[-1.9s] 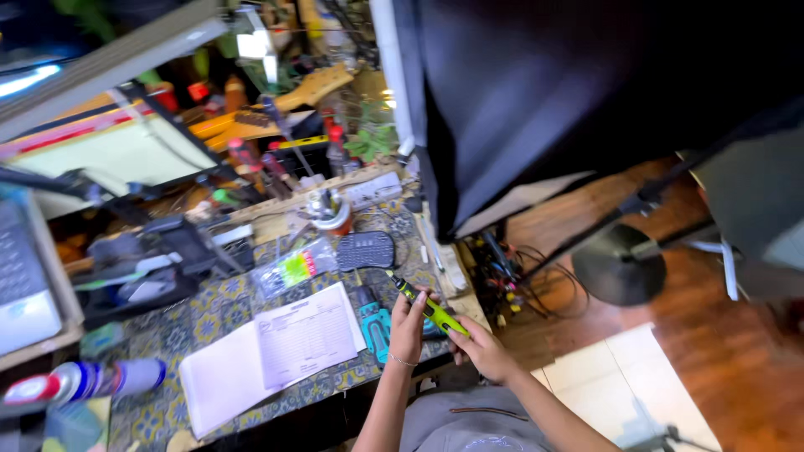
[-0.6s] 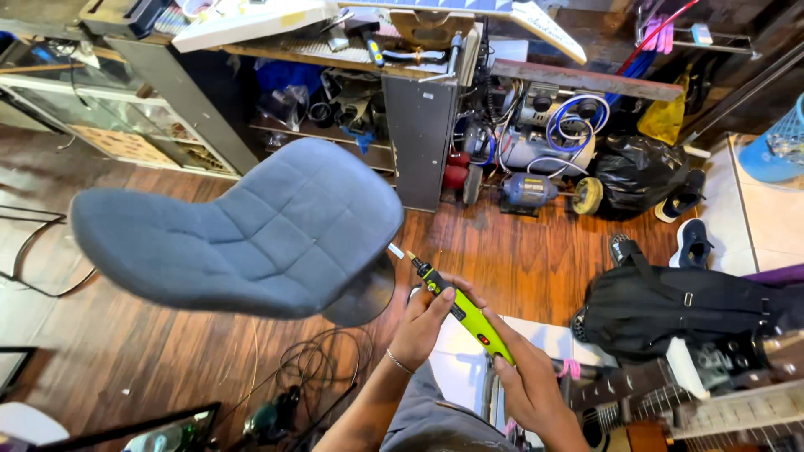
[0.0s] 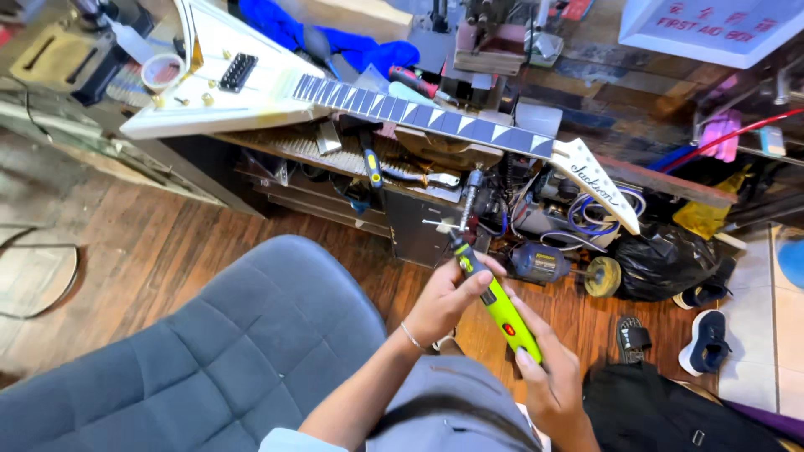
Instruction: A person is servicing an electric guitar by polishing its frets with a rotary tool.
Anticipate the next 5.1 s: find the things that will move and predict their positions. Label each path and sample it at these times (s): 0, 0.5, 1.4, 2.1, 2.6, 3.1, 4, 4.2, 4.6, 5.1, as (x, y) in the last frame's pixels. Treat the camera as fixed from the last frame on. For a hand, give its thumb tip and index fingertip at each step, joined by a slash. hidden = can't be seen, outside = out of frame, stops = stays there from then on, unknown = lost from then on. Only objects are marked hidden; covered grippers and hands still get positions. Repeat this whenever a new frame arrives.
lime green rotary tool: (496, 301) (577, 241) (721, 160) outside outside outside outside outside outside outside
left hand: (488, 274)/(500, 273) (587, 217)/(588, 219) (728, 122)/(719, 143) outside outside outside outside outside outside outside
right hand: (523, 350)/(515, 301) (593, 290)/(582, 247) (754, 177)/(745, 154) (778, 126)/(798, 110) (783, 117)/outside (797, 118)/outside outside outside stops

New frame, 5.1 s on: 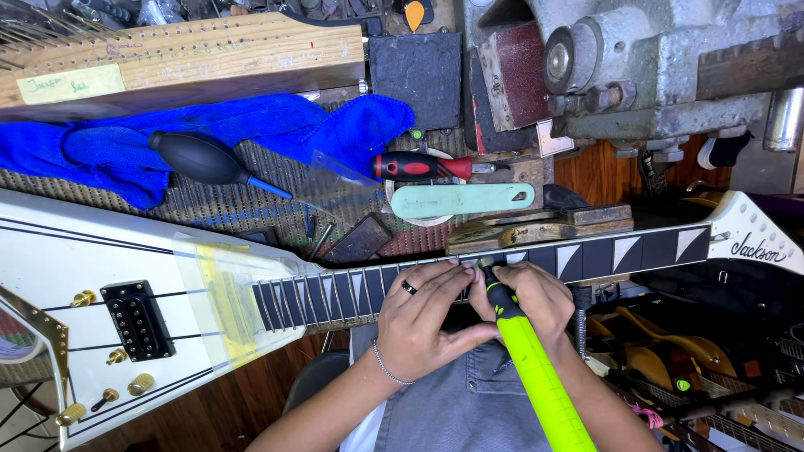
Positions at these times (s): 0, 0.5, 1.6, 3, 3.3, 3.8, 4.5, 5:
left hand: (503, 336)/(468, 274) (505, 336)/(468, 273) (500, 332)/(470, 274) (505, 339)/(469, 281) (503, 338)/(470, 279) (502, 335)/(471, 279) (502, 334)/(470, 278) (506, 351)/(470, 301)
right hand: (479, 272)/(496, 276) (479, 271)/(496, 276) (478, 271)/(492, 276) (479, 275)/(495, 279) (477, 273)/(494, 277) (478, 273)/(494, 278) (477, 273)/(494, 277) (478, 293)/(495, 292)

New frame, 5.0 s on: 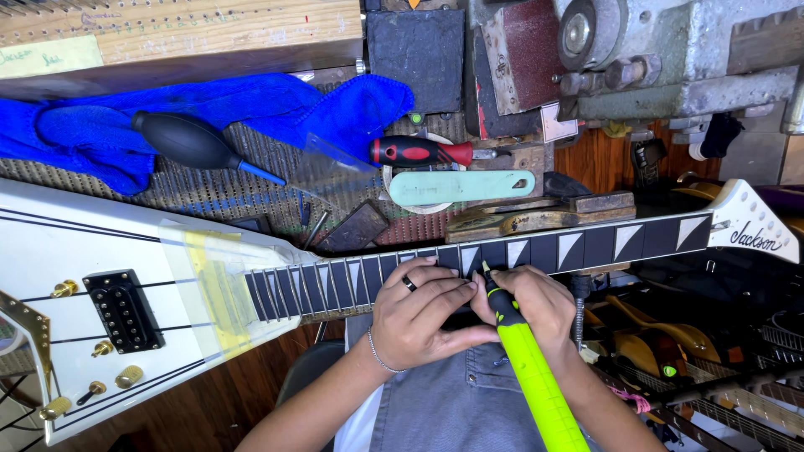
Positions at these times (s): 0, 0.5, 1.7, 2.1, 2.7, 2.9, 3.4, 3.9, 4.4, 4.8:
lime green rotary tool: (525, 355) (528, 357) (529, 370) (532, 369) (530, 364) (530, 365) (526, 376) (526, 376) (565, 376) (559, 352)
left hand: (506, 342)/(470, 291) (500, 333)/(474, 292) (502, 342)/(475, 311) (502, 341)/(473, 310) unknown
right hand: (477, 283)/(495, 282) (474, 313)/(489, 280) (475, 323)/(492, 297) (481, 317)/(493, 292) (481, 310)/(491, 291) (474, 317)/(493, 290) (478, 317)/(490, 303) (483, 318)/(489, 306) (509, 301)/(528, 297) (498, 309)/(519, 265)

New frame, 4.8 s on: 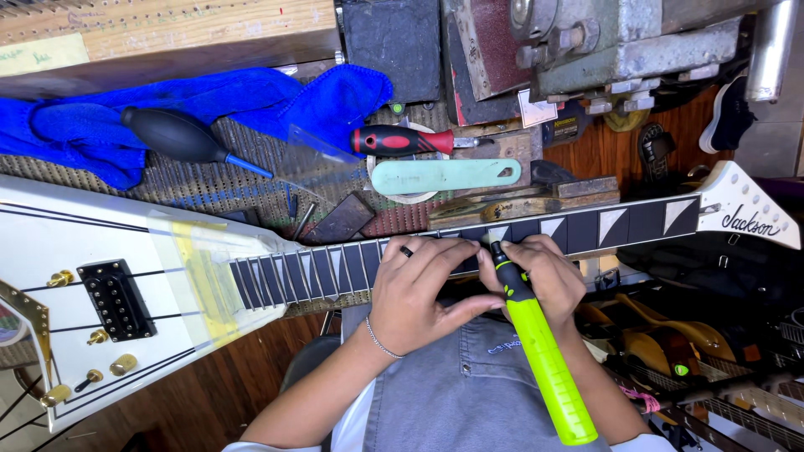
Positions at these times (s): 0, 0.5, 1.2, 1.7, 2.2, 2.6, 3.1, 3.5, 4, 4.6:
lime green rotary tool: (538, 335) (540, 331) (538, 329) (536, 328) (530, 352) (529, 358) (527, 361) (536, 371) (556, 370) (551, 374)
left hand: (500, 301)/(478, 247) (497, 294)/(475, 244) (497, 294)/(475, 244) (498, 295)/(475, 246) (501, 321)/(472, 279) (500, 327)/(472, 285) (499, 329)/(470, 285) (496, 322)/(474, 281) (493, 292)/(497, 263) (506, 275)/(507, 239)
right hand: (476, 293)/(500, 250) (477, 293)/(499, 248) (475, 281)/(498, 246) (479, 281)/(497, 246) (484, 295)/(497, 277) (481, 293)/(495, 282) (480, 301)/(497, 286) (491, 299)/(501, 294) (502, 292)/(523, 285) (500, 354)/(533, 324)

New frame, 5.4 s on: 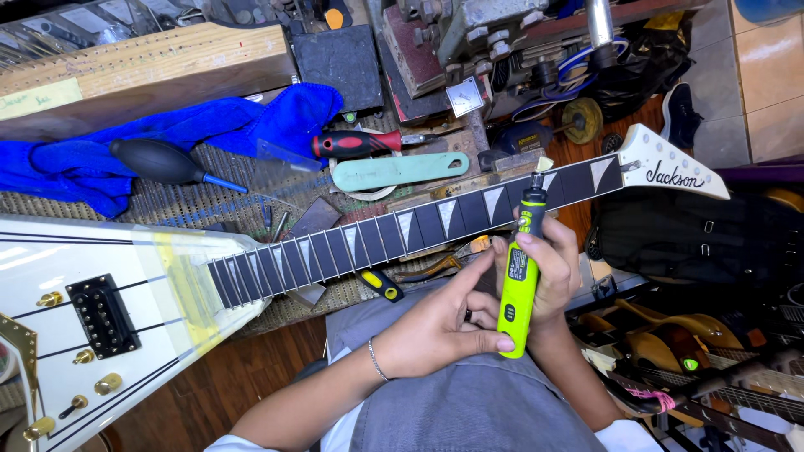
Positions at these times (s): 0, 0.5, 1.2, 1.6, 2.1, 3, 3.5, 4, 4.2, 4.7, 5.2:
lime green rotary tool: (520, 274) (530, 267) (525, 256) (551, 260) (532, 280) (511, 281) (510, 279) (510, 278) (509, 278) (508, 278) (518, 299)
left hand: (509, 349)/(503, 246) (508, 336)/(503, 247) (514, 328)/(511, 256) (526, 340)/(515, 249) (471, 256)/(463, 225) (486, 272)/(459, 220) (484, 270)/(460, 220) (484, 270)/(459, 219) (483, 270)/(460, 221) (482, 270)/(459, 220) (488, 282)/(460, 223)
right hand: (496, 242)/(520, 237) (498, 235)/(558, 202) (489, 227)/(542, 198) (512, 223)/(550, 200) (478, 231)/(497, 215) (457, 235)/(480, 221) (456, 236)/(478, 220) (456, 237)/(479, 222) (456, 237)/(478, 220) (457, 234)/(479, 223) (463, 261)/(485, 244)

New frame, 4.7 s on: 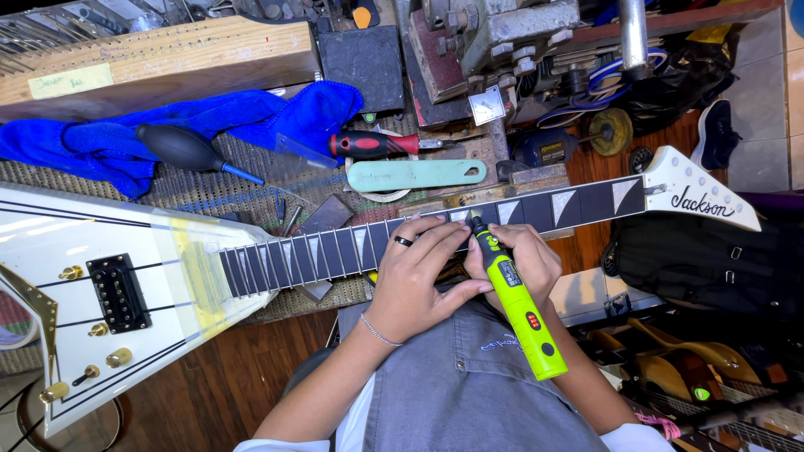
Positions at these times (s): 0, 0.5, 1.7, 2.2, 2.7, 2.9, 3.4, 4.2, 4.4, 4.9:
lime green rotary tool: (515, 295) (523, 318) (525, 304) (517, 297) (518, 295) (525, 314) (531, 329) (539, 323) (511, 308) (491, 306)
right hand: (467, 246)/(490, 237) (471, 274)/(495, 258) (482, 251)/(496, 244) (470, 242)/(491, 238) (471, 242)/(490, 240) (477, 259)/(494, 256) (484, 276)/(499, 272) (489, 263)/(507, 255) (464, 254)/(477, 245) (452, 254)/(466, 243)

